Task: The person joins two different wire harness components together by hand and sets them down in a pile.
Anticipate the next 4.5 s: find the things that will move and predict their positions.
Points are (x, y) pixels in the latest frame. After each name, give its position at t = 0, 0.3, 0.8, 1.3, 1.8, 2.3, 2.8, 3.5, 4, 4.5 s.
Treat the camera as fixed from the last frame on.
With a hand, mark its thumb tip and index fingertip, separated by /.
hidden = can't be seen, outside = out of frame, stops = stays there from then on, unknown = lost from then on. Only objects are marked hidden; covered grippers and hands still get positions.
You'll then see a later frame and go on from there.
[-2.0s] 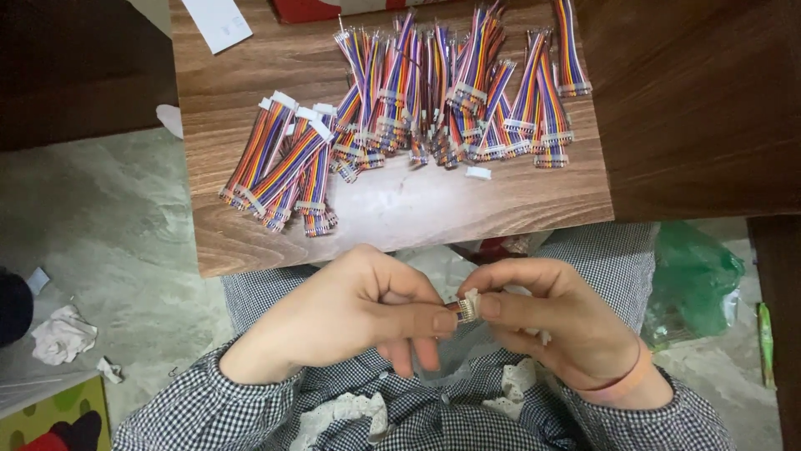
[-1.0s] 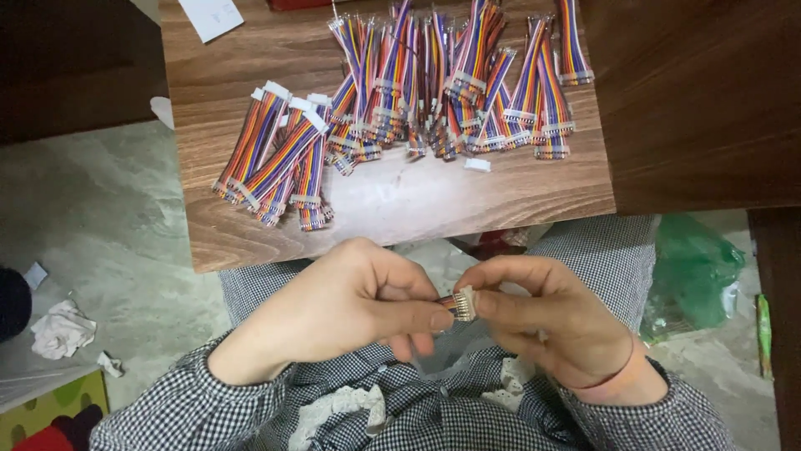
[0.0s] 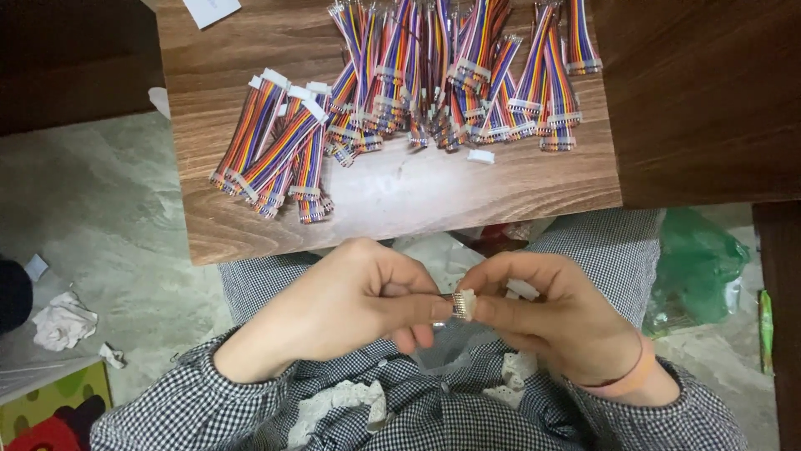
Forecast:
rainbow ribbon cable: (447, 302) (447, 288) (443, 286) (440, 291) (438, 273) (286, 103) (299, 132) stops
white connector housing: (467, 303) (463, 283) (461, 285) (455, 290) (453, 272) (266, 41) (277, 65) stops
rainbow ribbon cable: (533, 61) (533, 61) (533, 61) (533, 61) (533, 61) (533, 61) (527, 26) (434, 213) (418, 255) (427, 320)
left hand: (442, 312)/(438, 331) (446, 304)/(429, 333) (434, 305)/(424, 336) (422, 300)/(422, 318) (428, 285)/(418, 311) (293, 140)/(260, 66) (337, 169)/(329, 121) (440, 242)/(440, 250) (404, 219)/(440, 211) (458, 297)/(464, 317)
right hand: (479, 309)/(465, 293) (467, 299)/(457, 279) (470, 290)/(460, 273) (462, 299)/(454, 279) (465, 282)/(454, 260) (521, 94)/(571, 76) (520, 89)/(538, 95) (476, 270)/(440, 270) (456, 310)/(434, 307) (457, 259)/(440, 262)

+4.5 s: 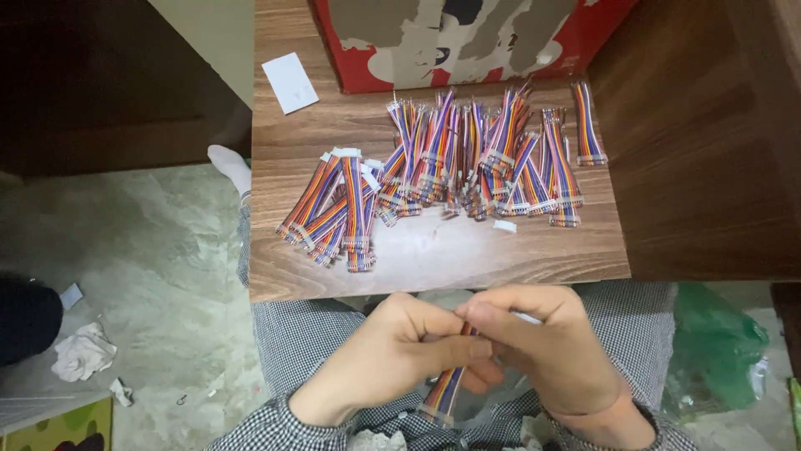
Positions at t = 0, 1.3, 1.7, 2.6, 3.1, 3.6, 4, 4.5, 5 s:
rainbow ribbon cable: (452, 372) (470, 339) (474, 345) (475, 362) (479, 366) (490, 349) (487, 342) (476, 341) (479, 340)
white connector housing: hidden (493, 316) (490, 317) (474, 343) (482, 351) (496, 345) (494, 339) (488, 341) (483, 340)
left hand: (481, 353)/(485, 372) (463, 352)/(477, 354) (466, 357)/(478, 366) (463, 374)/(476, 379) (470, 380)/(477, 393) (478, 360)/(476, 380) (478, 356)/(469, 380) (468, 353)/(463, 373) (469, 350)/(463, 372)
right hand: (479, 319)/(463, 321) (508, 320)/(465, 291) (506, 296)/(479, 305) (480, 351)/(466, 315) (497, 360)/(479, 346) (509, 347)/(491, 335) (511, 343)/(493, 330) (505, 350)/(485, 334) (498, 346)/(484, 329)

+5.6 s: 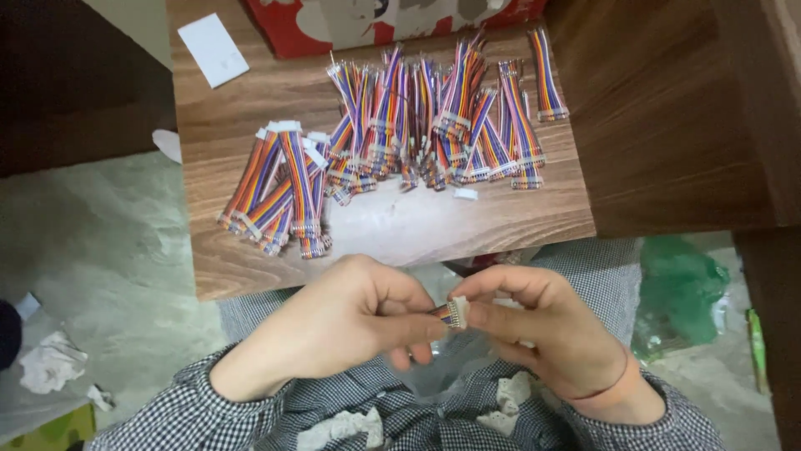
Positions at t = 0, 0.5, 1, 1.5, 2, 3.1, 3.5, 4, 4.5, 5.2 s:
rainbow ribbon cable: (442, 313) (432, 303) (424, 287) (440, 262) (456, 252) (439, 247) (438, 257) (316, 196) (341, 141) (320, 173)
white connector housing: (461, 312) (453, 301) (447, 284) (460, 256) (467, 249) (454, 255) (449, 264) (299, 137) (346, 125) (346, 127)
rainbow ribbon cable: (546, 75) (546, 75) (546, 75) (546, 75) (546, 75) (546, 75) (546, 75) (546, 75) (537, 89) (549, 103)
left hand: (436, 330)/(432, 348) (430, 326)/(422, 347) (428, 306)/(425, 329) (432, 256)/(428, 294) (418, 266)/(433, 278) (428, 267)/(411, 304) (430, 276)/(416, 312) (300, 166)/(299, 159) (334, 184)/(340, 160) (479, 198)/(486, 151)
right hand: (476, 313)/(460, 297) (465, 314)/(452, 297) (457, 301)/(445, 283) (474, 266)/(461, 254) (477, 262)/(466, 248) (461, 273)/(452, 246) (453, 279)/(442, 261) (555, 120)/(574, 96) (552, 120)/(575, 123) (565, 143)/(570, 140)

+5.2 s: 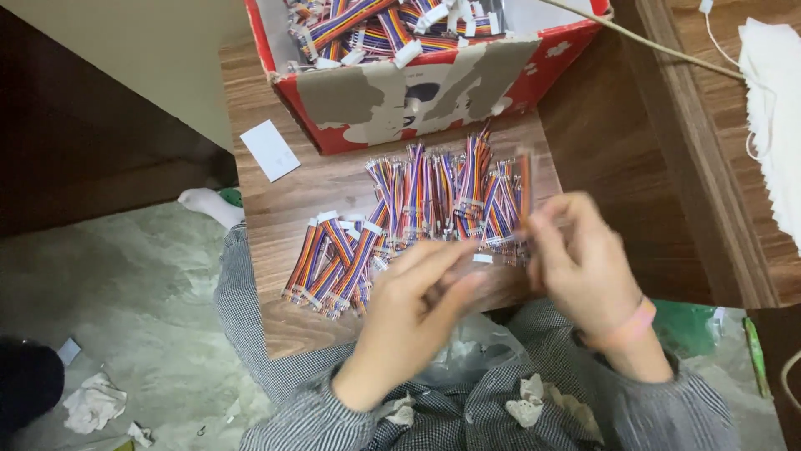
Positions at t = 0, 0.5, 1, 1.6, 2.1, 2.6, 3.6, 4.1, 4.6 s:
rainbow ribbon cable: (524, 194) (476, 253) (449, 268) (456, 340) (450, 334) (457, 287) (471, 317) (424, 341) (450, 320)
white connector housing: hidden hidden hidden hidden hidden (500, 282) (464, 308) (473, 310) (469, 313)
left hand: (474, 281)/(477, 244) (479, 286)/(491, 267) (455, 274)/(478, 264) (483, 322)/(497, 327) (478, 312)/(488, 321) (454, 304)/(467, 306) (467, 334)/(476, 342) (454, 333)/(456, 352) (451, 332)/(454, 349)
right hand: (539, 225)/(543, 221) (488, 296)/(471, 302) (467, 329)/(456, 328) (490, 286)/(473, 295) (493, 286)/(474, 290) (489, 289)/(463, 267) (483, 321)/(451, 293) (490, 315)/(466, 300) (485, 317)/(466, 303)

